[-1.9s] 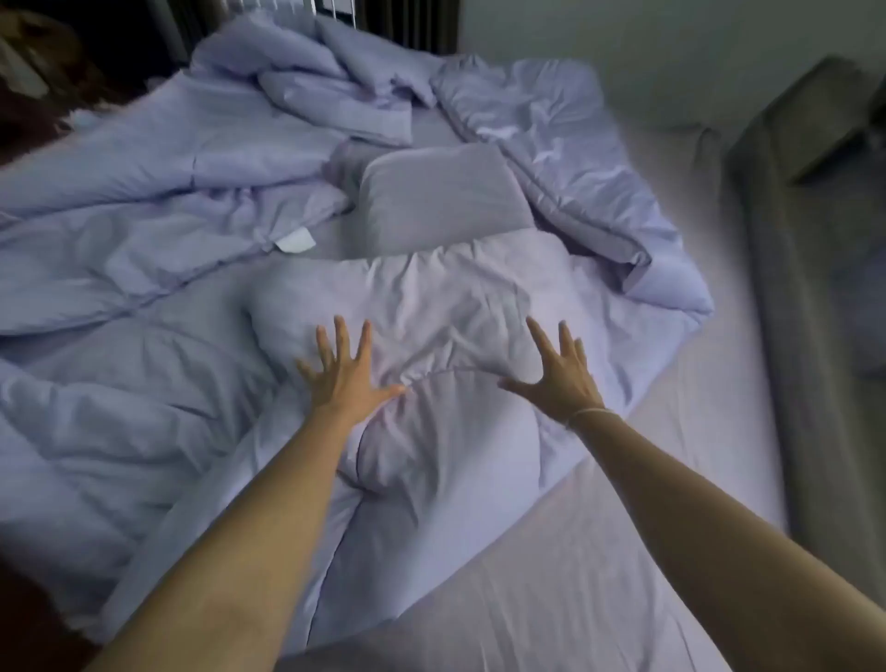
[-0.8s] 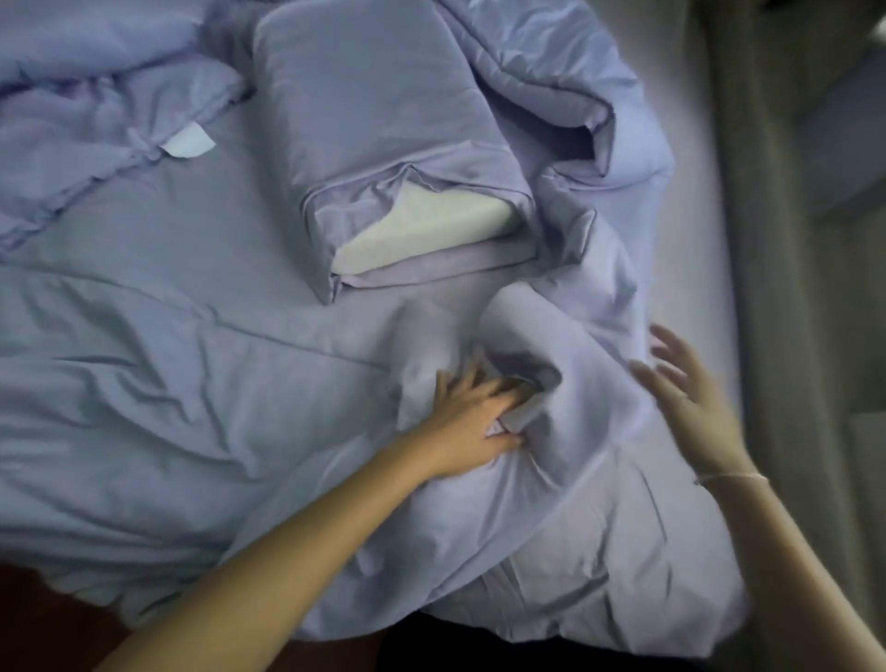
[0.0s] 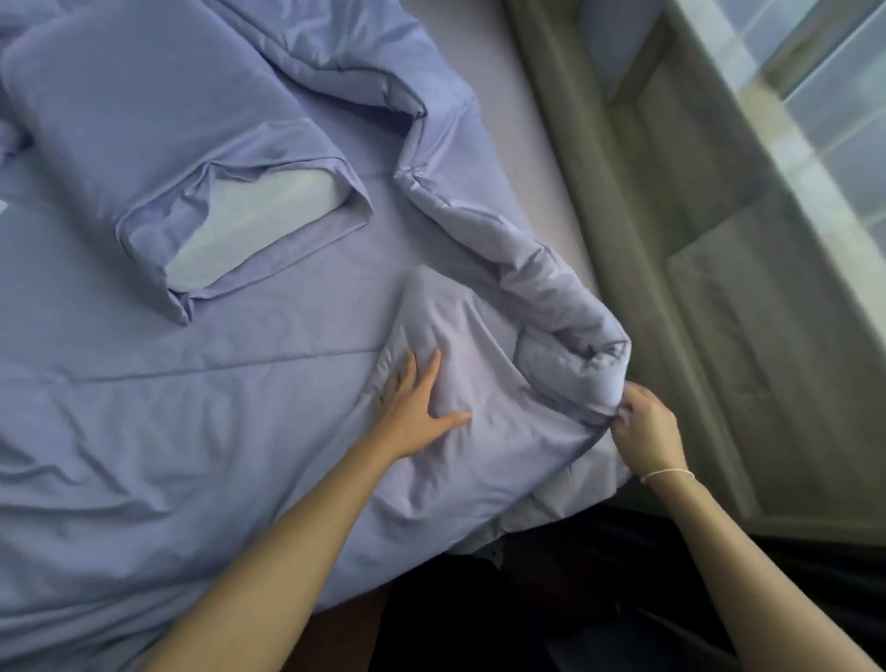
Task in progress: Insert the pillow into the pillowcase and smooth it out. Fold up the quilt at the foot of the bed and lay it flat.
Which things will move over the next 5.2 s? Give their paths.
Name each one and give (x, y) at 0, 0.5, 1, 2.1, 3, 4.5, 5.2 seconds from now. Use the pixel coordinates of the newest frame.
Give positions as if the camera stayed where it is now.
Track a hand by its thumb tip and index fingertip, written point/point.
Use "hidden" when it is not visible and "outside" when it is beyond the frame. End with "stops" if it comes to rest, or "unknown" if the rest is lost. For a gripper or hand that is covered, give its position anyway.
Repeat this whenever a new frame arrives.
lavender quilt: (291, 353) (350, 353) (399, 357) (396, 332) (188, 374) (188, 374) outside
left hand: (468, 413)/(435, 349) (486, 416)/(470, 346) (535, 444)/(556, 444) (472, 429)/(446, 394) (318, 476)/(291, 438) outside outside
right hand: (616, 416)/(602, 409) (627, 397)/(605, 366) (600, 439)/(615, 391) (565, 422)/(610, 387) (462, 441)/(464, 388) outside outside

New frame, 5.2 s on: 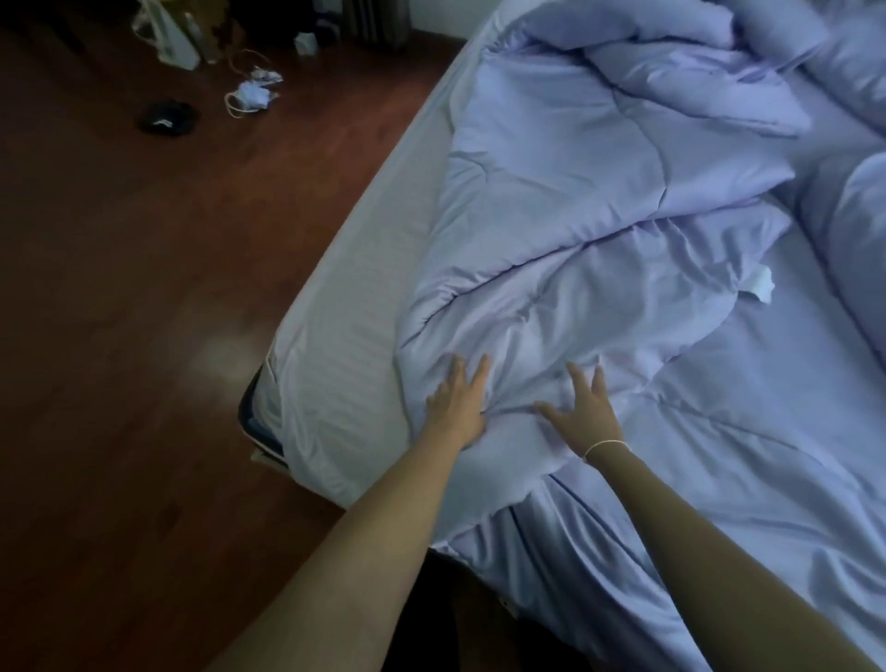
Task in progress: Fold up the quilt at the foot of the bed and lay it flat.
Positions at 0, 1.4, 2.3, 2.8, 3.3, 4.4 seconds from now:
lavender quilt: (664, 319) (647, 370) (611, 291) (471, 263) (511, 281) (490, 280)
left hand: (480, 410)/(483, 356) (549, 436)/(549, 390) (311, 316)/(369, 273) (138, 305)/(141, 274) (245, 275)/(260, 253) (89, 227)/(104, 228)
right hand: (536, 404)/(566, 362) (613, 479)/(622, 487) (474, 303)/(501, 262) (231, 310)/(237, 265) (275, 311)/(260, 294) (291, 180)/(344, 187)

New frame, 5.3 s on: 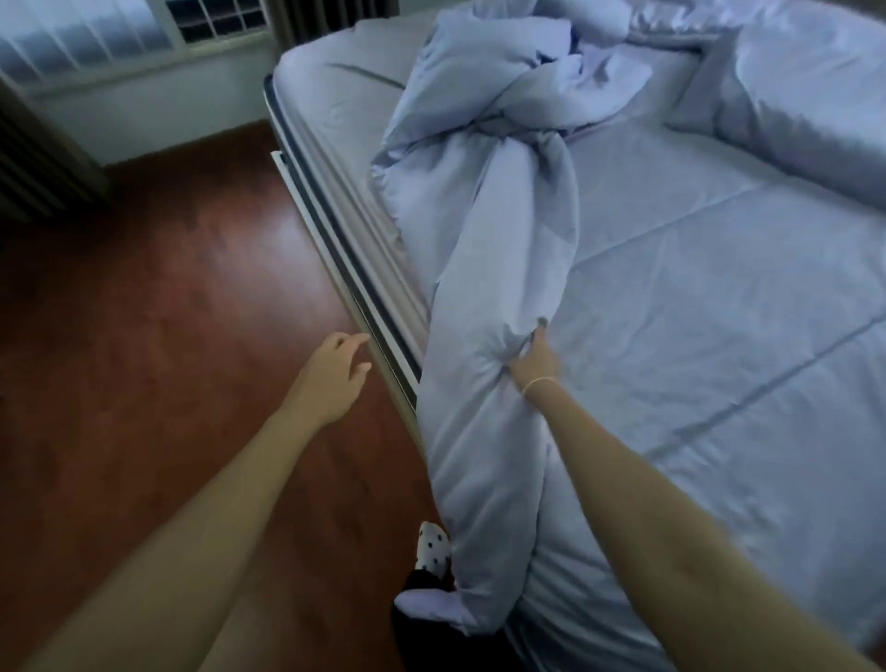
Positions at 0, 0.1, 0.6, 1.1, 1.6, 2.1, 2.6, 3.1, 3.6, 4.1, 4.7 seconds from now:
lavender quilt: (651, 277) (634, 263) (615, 264) (564, 310) (545, 293) (672, 272) (672, 272) (672, 272) (501, 87) (480, 81) (464, 101)
left hand: (363, 362)/(365, 335) (352, 327)/(353, 302) (455, 307)/(450, 261) (364, 323)/(396, 317) (345, 321)/(344, 319) (352, 208)/(366, 188) (362, 126)/(374, 111) (432, 55)/(444, 38) (359, 87)/(383, 95) (394, 73)/(413, 64) (392, 104)/(408, 112)
right hand: (503, 360)/(542, 322) (474, 362)/(491, 320) (442, 374)/(433, 359) (478, 447)/(524, 423) (446, 468)/(479, 431) (425, 279)/(461, 247) (422, 178)/(455, 155) (471, 153)/(515, 123) (409, 170)/(433, 154) (421, 114)/(455, 112) (423, 129)/(460, 135)

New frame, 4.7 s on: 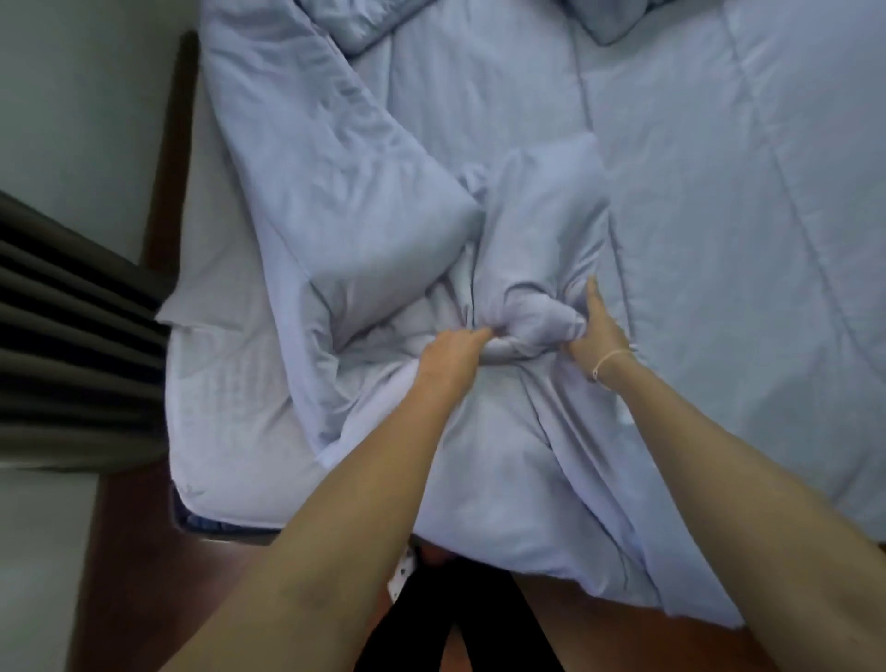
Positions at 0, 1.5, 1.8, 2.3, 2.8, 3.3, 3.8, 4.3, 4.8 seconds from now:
lavender quilt: (568, 249) (391, 343) (334, 331) (234, 375) (413, 325) (359, 313) (306, 303) (299, 283) (535, 131)
left hand: (472, 350)/(488, 332) (89, 498)/(96, 436) (40, 626)/(77, 593) (103, 463)/(102, 407) (289, 450)/(293, 391) (135, 410)/(160, 358) (197, 371)/(173, 338) (197, 391)/(172, 356) (4, 353)/outside
right hand: (548, 326)/(587, 282) (273, 527)/(309, 461) (183, 516)/(254, 441) (105, 656)/(78, 656) (352, 481)/(382, 422) (336, 425)/(376, 378) (288, 402)/(311, 357) (277, 398)/(305, 357) (217, 400)/(255, 363)

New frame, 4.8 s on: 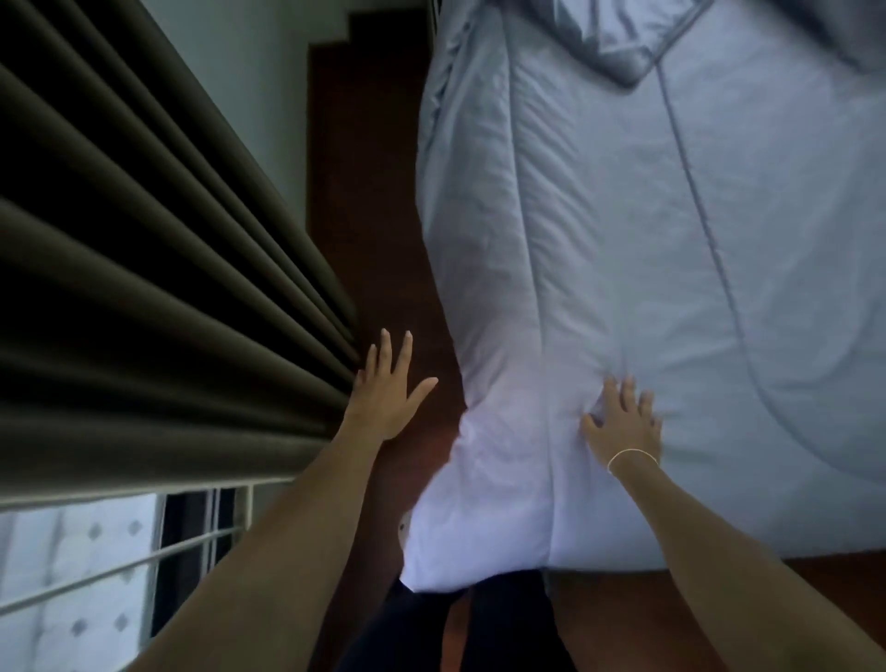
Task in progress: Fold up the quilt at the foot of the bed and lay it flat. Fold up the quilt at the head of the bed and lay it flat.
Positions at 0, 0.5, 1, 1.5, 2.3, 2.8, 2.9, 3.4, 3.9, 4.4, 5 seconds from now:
lavender quilt: (651, 249) (651, 249) (651, 249) (651, 249) (651, 249) outside outside outside outside outside outside
left hand: (432, 377)/(403, 333) (423, 284)/(414, 249) (455, 72)/(452, 49) outside outside outside outside outside outside outside outside
right hand: (587, 418)/(612, 382) (559, 366)/(610, 354) (529, 149)/(561, 128) (509, 29)/(542, 7) outside (580, 15)/(616, 25) outside/(610, 14) outside outside outside outside

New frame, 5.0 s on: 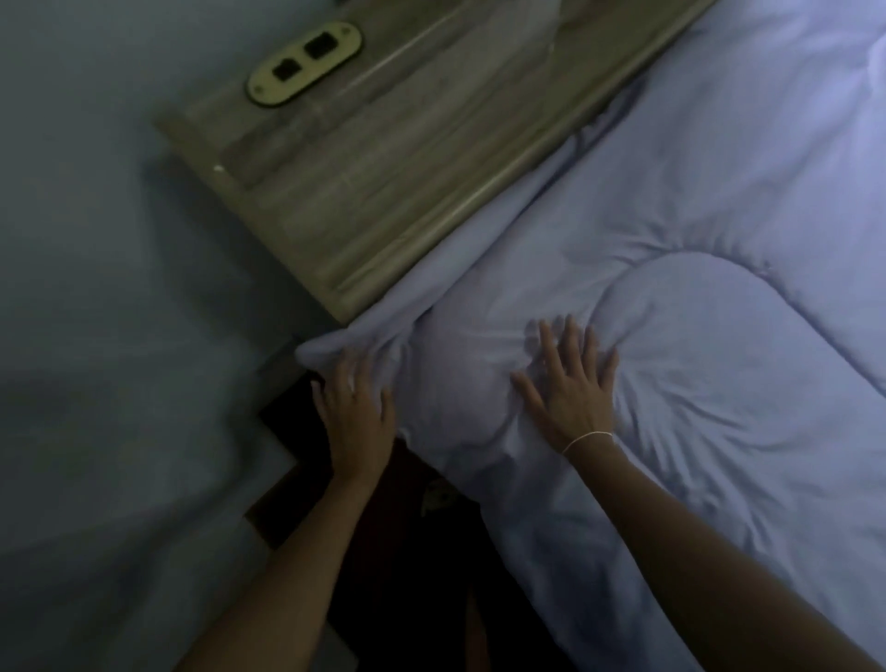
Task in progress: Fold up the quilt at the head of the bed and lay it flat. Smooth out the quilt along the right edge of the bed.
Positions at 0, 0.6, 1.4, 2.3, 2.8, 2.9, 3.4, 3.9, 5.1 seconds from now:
lavender quilt: (678, 305) (572, 330) (585, 350) (601, 353) (663, 377) (692, 376) (725, 405) (751, 437) outside
left hand: (384, 391)/(365, 357) (308, 377)/(301, 381) (348, 380)/(329, 379) (453, 332)/(458, 314) (482, 346)/(468, 308) (482, 333)/(471, 298) (482, 291)/(451, 269) (530, 407)/(529, 359) outside
right hand: (519, 373)/(547, 324) (459, 380)/(448, 351) (529, 357)/(555, 315) (558, 401)/(562, 360) (508, 488)/(511, 430) (530, 488)/(517, 437) (592, 435)/(623, 395) (578, 571)/(565, 518) outside

